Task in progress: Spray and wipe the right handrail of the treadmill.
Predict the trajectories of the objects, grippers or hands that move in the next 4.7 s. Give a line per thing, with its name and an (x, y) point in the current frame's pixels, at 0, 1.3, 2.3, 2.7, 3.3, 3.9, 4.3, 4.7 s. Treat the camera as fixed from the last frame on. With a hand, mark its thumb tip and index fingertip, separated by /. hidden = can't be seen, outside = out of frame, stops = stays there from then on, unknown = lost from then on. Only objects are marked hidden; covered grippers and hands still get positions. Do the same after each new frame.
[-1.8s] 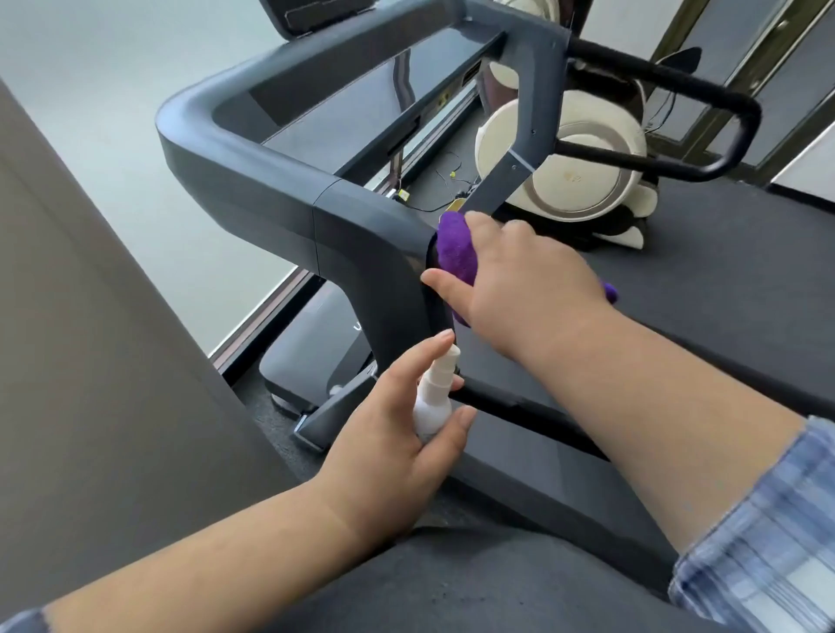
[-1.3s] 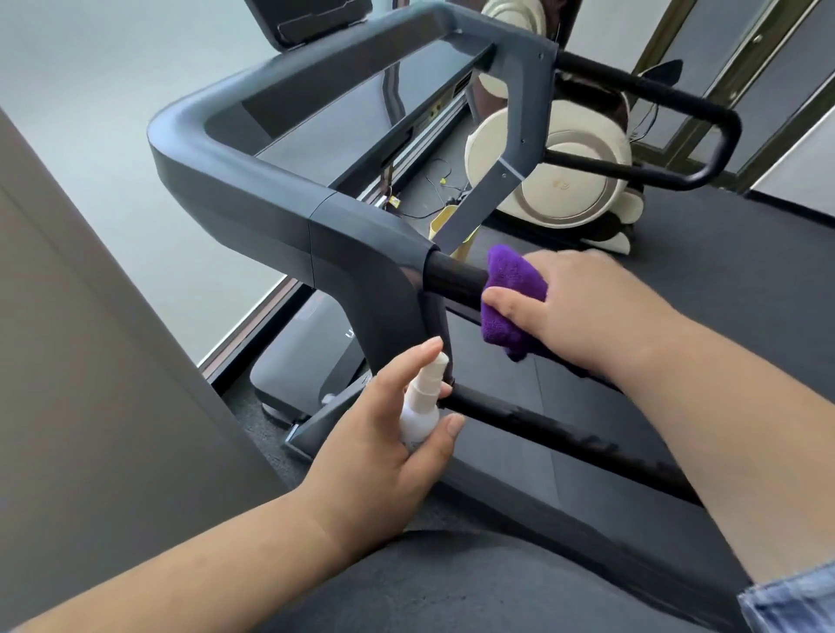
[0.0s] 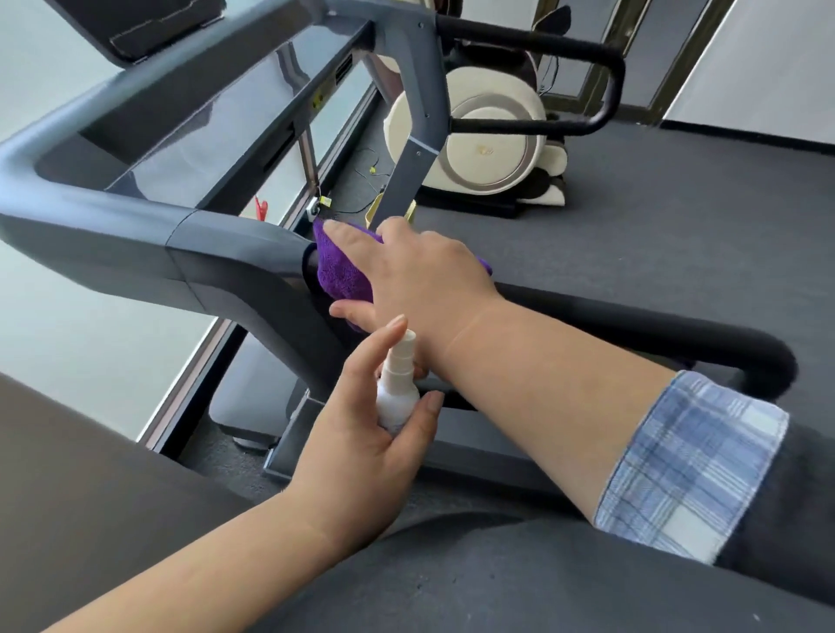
purple cleaning cloth: (342, 269) (651, 323) (421, 284) (309, 265) (474, 288) (788, 334) (781, 377) (794, 362)
small white spray bottle: (397, 386) (804, 478) (482, 451) (371, 439) (584, 410) (820, 435) (832, 461) outside
left hand: (436, 403)/(407, 324) (813, 483)/(832, 414) (507, 450)/(489, 379) (408, 445)/(370, 374) (601, 432)/(611, 353) (815, 443)/outside (827, 467)/outside (832, 473)/outside
right hand: (332, 301)/(337, 218) (651, 353)/(649, 288) (409, 300)/(431, 254) (298, 295)/(331, 233) (463, 311)/(484, 261) (796, 369)/(756, 290) (789, 415)/(756, 338) (800, 390)/(773, 319)

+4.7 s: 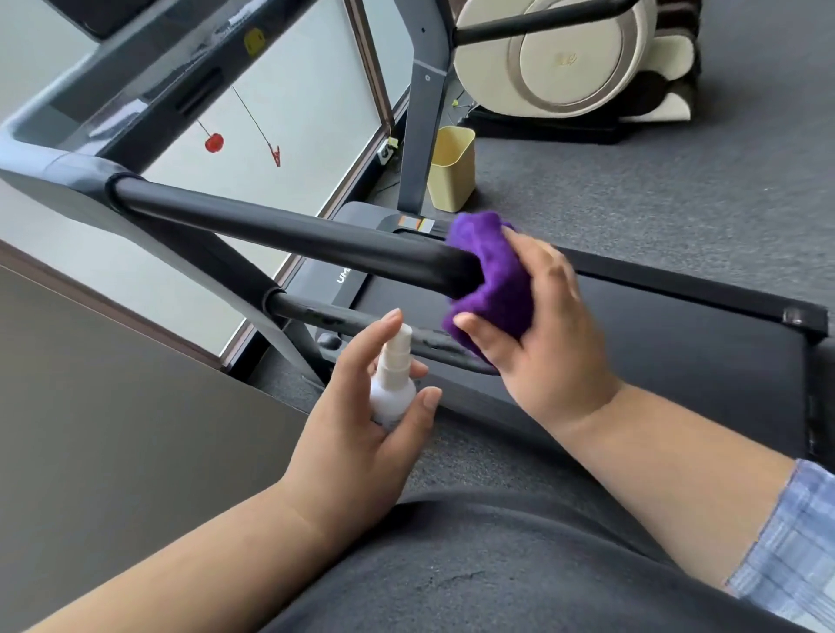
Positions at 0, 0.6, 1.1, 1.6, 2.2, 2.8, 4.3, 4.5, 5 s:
purple cleaning cloth: (496, 285) (513, 304) (499, 288) (338, 241) (162, 197) (169, 201) (294, 226) (362, 245) (521, 317)
small white spray bottle: (393, 381) (434, 376) (419, 376) (302, 334) (63, 278) (92, 284) (167, 317) (210, 332) (360, 398)
left hand: (433, 398)/(402, 320) (467, 395)/(450, 315) (454, 395)/(429, 314) (344, 350)/(300, 270) (113, 291)/(42, 225) (134, 305)/(79, 233) (208, 344)/(162, 261) (250, 363)/(209, 277) (400, 420)/(371, 338)
right hand: (462, 313)/(504, 234) (472, 351)/(530, 267) (464, 324)/(518, 243) (338, 277)/(334, 185) (170, 227)/(162, 156) (161, 231)/(175, 154) (285, 266)/(296, 180) (341, 283)/(372, 193) (470, 338)/(549, 276)

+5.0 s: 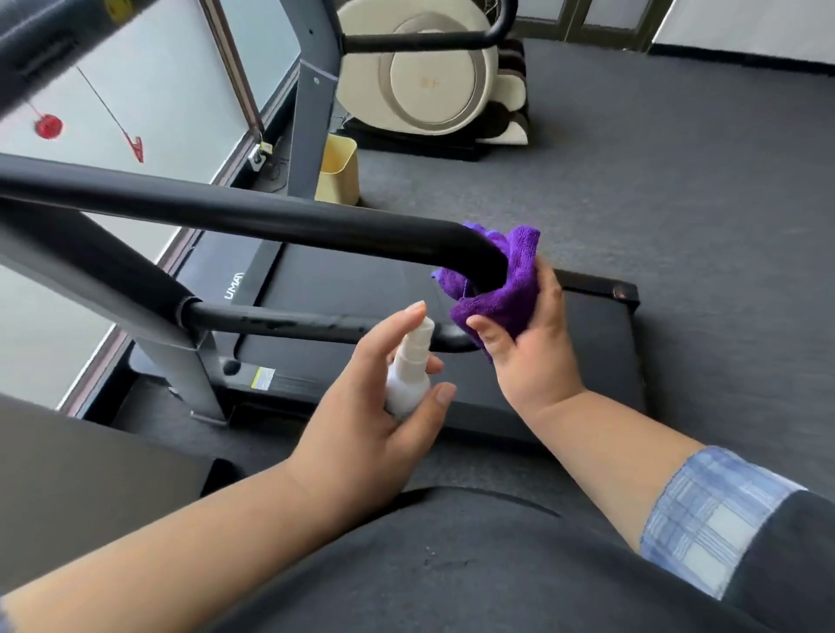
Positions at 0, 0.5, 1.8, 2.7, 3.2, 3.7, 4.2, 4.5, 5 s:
purple cleaning cloth: (509, 287) (457, 397) (130, 74) (190, 163) (362, 201) (492, 209) (501, 198) (367, 224) (200, 201)
small white spray bottle: (408, 373) (368, 382) outside (7, 174) (167, 195) (357, 229) (294, 283) (242, 348) (145, 306)
left hand: (444, 391)/(425, 307) (407, 392)/(378, 317) outside (12, 203)/(7, 119) (173, 218)/(185, 141) (352, 258)/(374, 185) (327, 313)/(329, 224) (283, 373)/(275, 287) (201, 331)/(164, 232)
right hand: (469, 311)/(523, 250) (474, 351)/(469, 352) (103, 138)/(149, 14) (161, 204)/(203, 126) (334, 247)/(370, 162) (464, 228)/(505, 168) (469, 216)/(513, 166) (330, 259)/(379, 190) (183, 242)/(211, 152)

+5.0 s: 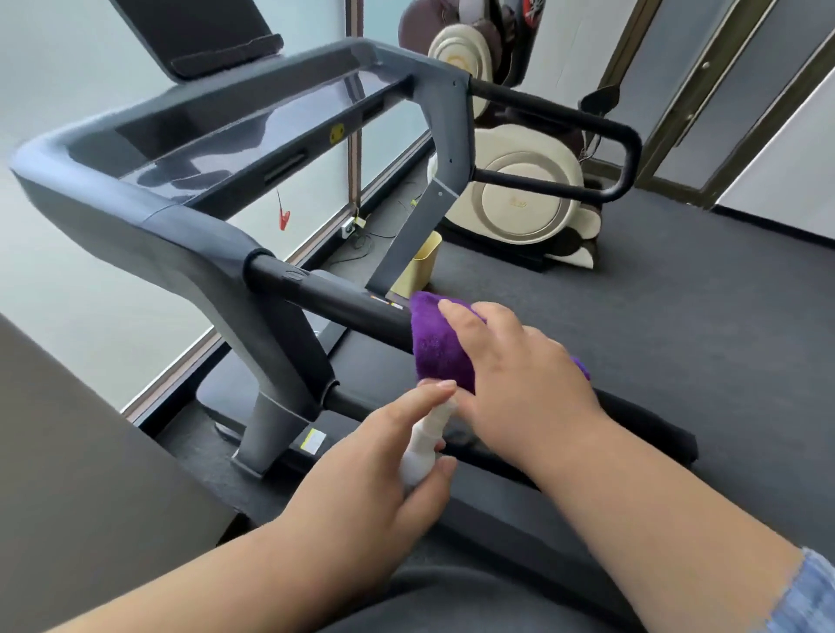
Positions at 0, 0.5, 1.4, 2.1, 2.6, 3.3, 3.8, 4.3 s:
purple cleaning cloth: (441, 343) (293, 286) (288, 280) (298, 297) (327, 287) (244, 265) (249, 273) (267, 278)
small white spray bottle: (423, 446) (260, 419) (216, 382) (212, 399) (139, 444) (174, 449) (163, 443) (137, 426)
left hand: (454, 476)/(462, 394) (296, 438)/(294, 355) (249, 404)/(244, 321) (244, 418)/(244, 336) (180, 463)/(168, 375) (213, 467)/(207, 377) (198, 464)/(197, 375) (180, 448)/(167, 357)
right hand: (427, 378)/(452, 303) (275, 315)/(309, 248) (253, 296)/(307, 264) (286, 237)/(294, 224) (322, 219)/(347, 224) (228, 264)/(266, 223) (221, 310)/(255, 233) (231, 291)/(284, 281)

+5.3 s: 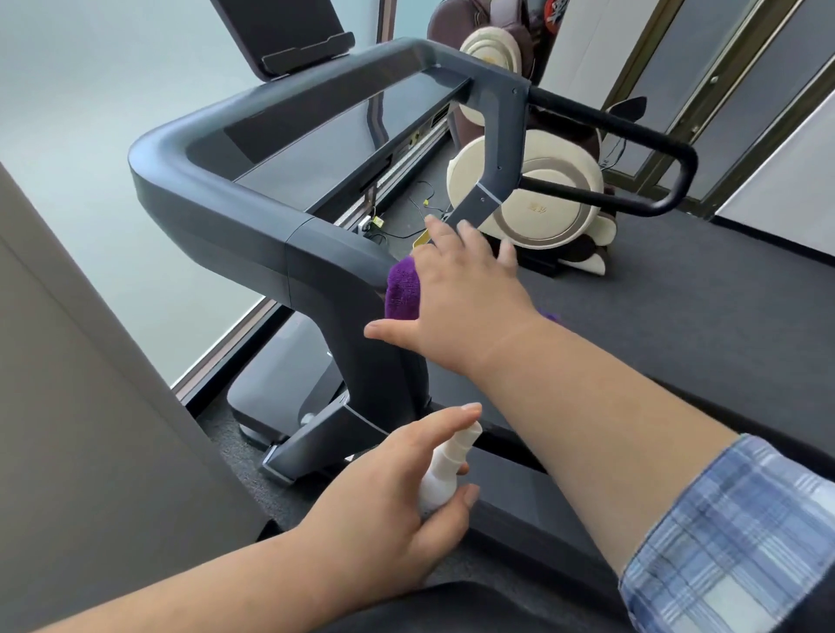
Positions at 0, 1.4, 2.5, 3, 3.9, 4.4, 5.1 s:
purple cleaning cloth: (403, 290) (529, 341) outside (823, 514) (801, 516) (804, 443) (799, 520)
small white spray bottle: (444, 472) (646, 523) outside outside outside outside outside
left hand: (476, 495)/(483, 404) (660, 549)/(696, 465) outside outside outside outside outside
right hand: (369, 323)/(417, 250) (515, 370)/(535, 318) outside/(831, 430) (830, 527)/(805, 462) (812, 537)/(781, 468) (808, 466)/(803, 389) (791, 538)/(794, 479)

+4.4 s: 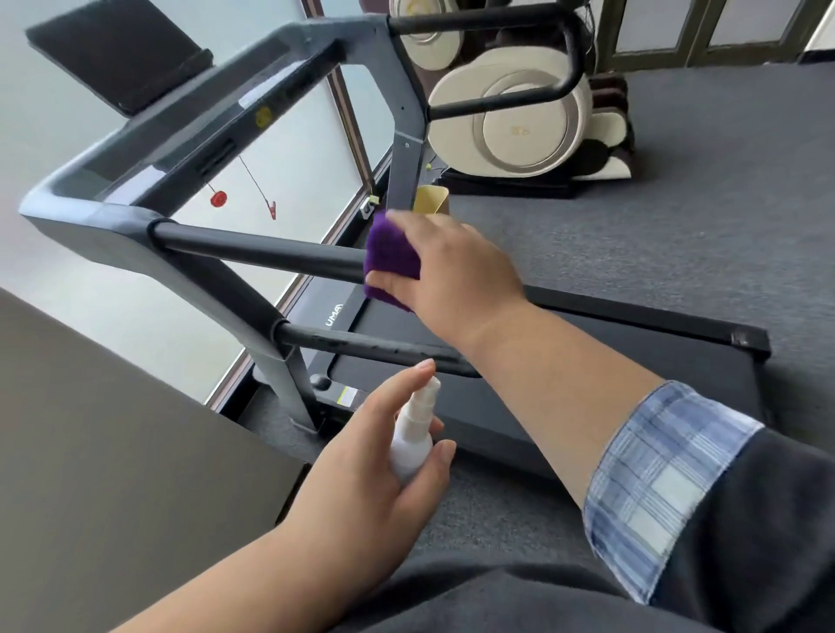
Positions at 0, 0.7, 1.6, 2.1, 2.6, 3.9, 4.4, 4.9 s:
purple cleaning cloth: (389, 258) (509, 339) (298, 255) (165, 237) (186, 241) (351, 261) (508, 326) (473, 425)
small white spray bottle: (412, 433) (420, 422) (246, 330) (128, 307) (115, 298) (292, 341) (398, 398) (377, 405)
left hand: (448, 459)/(436, 373) (454, 449)/(446, 368) (281, 346)/(255, 277) (162, 319)/(127, 259) (146, 308)/(109, 247) (327, 363)/(300, 285) (430, 416)/(415, 342) (407, 423)/(401, 386)
right hand: (369, 274)/(389, 213) (478, 352)/(522, 306) (277, 278)/(311, 224) (151, 260)/(180, 214) (167, 270)/(203, 207) (333, 284)/(355, 221) (486, 339)/(516, 287) (485, 386)/(484, 381)

